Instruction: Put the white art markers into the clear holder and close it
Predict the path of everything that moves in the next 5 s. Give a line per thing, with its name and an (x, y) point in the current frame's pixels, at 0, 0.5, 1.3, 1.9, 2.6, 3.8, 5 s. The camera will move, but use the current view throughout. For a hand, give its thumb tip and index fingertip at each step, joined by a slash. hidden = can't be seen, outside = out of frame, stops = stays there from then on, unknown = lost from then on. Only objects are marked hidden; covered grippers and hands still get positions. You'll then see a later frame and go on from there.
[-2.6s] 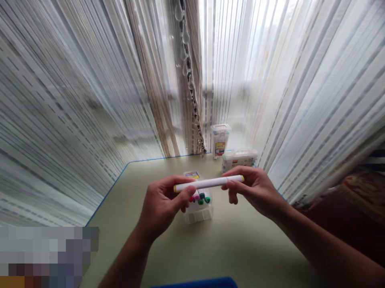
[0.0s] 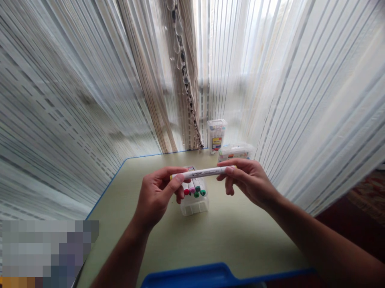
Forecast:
left hand: (186, 176)/(190, 172) (178, 172)/(185, 169) (182, 174)/(185, 170) (185, 179)/(186, 171) stops
right hand: (225, 169)/(218, 168) (232, 166)/(220, 164) (227, 168)/(221, 164) stops

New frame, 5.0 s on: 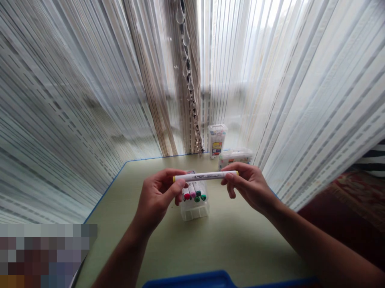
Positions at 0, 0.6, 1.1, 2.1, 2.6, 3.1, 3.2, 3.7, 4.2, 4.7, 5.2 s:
left hand: (186, 181)/(187, 176) (186, 181)/(187, 177) (186, 182)/(187, 177) (195, 190)/(194, 180) (195, 192)/(194, 182) (189, 183)/(189, 180) (188, 183)/(188, 180) (184, 180)/(184, 176) (193, 193)/(189, 185) (190, 186)/(190, 181) (188, 182)/(186, 178)
right hand: (226, 174)/(222, 173) (225, 175)/(221, 173) (225, 174)/(221, 173) (220, 177)/(217, 176) (219, 178)/(216, 178) (226, 176)/(224, 174) (226, 178)/(225, 175) (229, 194)/(226, 180) (223, 178)/(220, 178) (224, 177)/(222, 175) (232, 190)/(232, 179)

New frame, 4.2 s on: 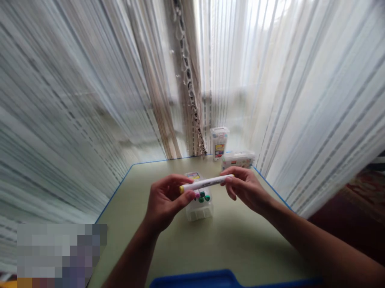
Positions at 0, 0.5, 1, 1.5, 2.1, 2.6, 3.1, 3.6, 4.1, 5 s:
white marker with yellow ends: (208, 183) (208, 181) (213, 180) (212, 181) (208, 185) (209, 181) (205, 184) (217, 183) (215, 183) (212, 179)
left hand: (196, 193)/(192, 186) (193, 187)/(193, 182) (191, 183)/(189, 179) (194, 187)/(191, 183) (200, 195)/(197, 187) (196, 186)/(193, 183) (199, 191)/(196, 185) (199, 189)/(195, 184) (194, 185)/(191, 178) (189, 180)/(195, 180)
right hand: (225, 179)/(222, 179) (225, 178)/(224, 176) (232, 190)/(232, 179) (232, 176)/(229, 174) (222, 180)/(220, 178) (225, 177)/(225, 176) (220, 182)/(219, 180) (235, 190)/(234, 182) (234, 194)/(233, 182) (233, 176)/(225, 173)

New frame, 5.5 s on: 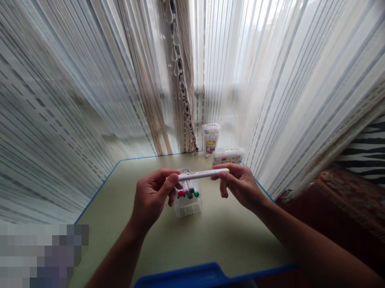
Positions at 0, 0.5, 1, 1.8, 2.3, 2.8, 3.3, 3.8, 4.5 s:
white marker with yellow ends: (201, 174) (197, 174) (197, 175) (209, 192) (214, 198) (199, 180) (192, 183) (190, 185) (204, 190)
left hand: (178, 176)/(182, 174) (179, 176)/(180, 174) (181, 179)/(182, 176) (181, 182)/(185, 185) (161, 168)/(168, 170) (166, 169)/(173, 172) (168, 169)/(175, 172) (169, 170)/(175, 172) (170, 172)/(175, 174)
right hand: (218, 174)/(213, 170) (221, 169)/(216, 174) (216, 176)/(212, 170) (227, 209)/(216, 204) (225, 220)/(215, 216) (202, 191)/(201, 193) (185, 194)/(186, 190) (186, 193)/(187, 195) (207, 207)/(204, 202)

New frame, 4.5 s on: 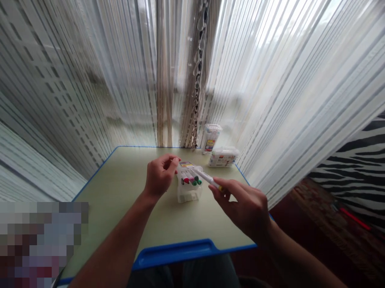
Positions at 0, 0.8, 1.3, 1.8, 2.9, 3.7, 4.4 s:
white marker with yellow ends: (207, 178) (190, 174) (188, 172) (188, 173) (196, 170) (194, 169) hidden
clear plastic marker holder with hinged lid: (189, 180) (189, 180) (189, 180) (189, 180) (196, 174) (192, 175) (183, 173)
left hand: (178, 160)/(181, 163) (179, 161)/(182, 165) (179, 160)/(182, 164) (174, 159)/(177, 163) (188, 193)/(192, 164) (195, 194)/(185, 173) (191, 187)/(177, 173)
right hand: (214, 188)/(211, 184) (187, 178)/(189, 178) (191, 181)/(191, 176) (202, 200)/(202, 180) (219, 181)/(221, 192) (218, 153)/(214, 157) (187, 181)/(187, 156)

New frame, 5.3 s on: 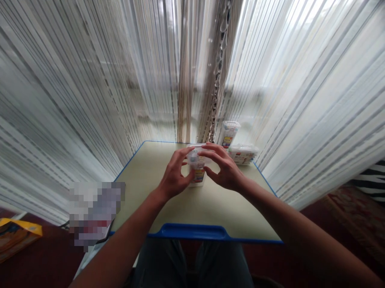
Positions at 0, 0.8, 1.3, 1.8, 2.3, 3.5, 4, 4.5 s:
left hand: (196, 170)/(196, 148) (200, 165)/(194, 151) (200, 163)/(194, 151) (200, 163)/(195, 153) (200, 164)/(195, 155) (197, 164)/(197, 157) (196, 157)/(202, 154) (194, 158)/(202, 153)
right hand: (206, 167)/(197, 155) (204, 162)/(198, 153) (203, 161)/(199, 155) (204, 163)/(199, 152) (203, 163)/(200, 155) (211, 165)/(201, 154) stops

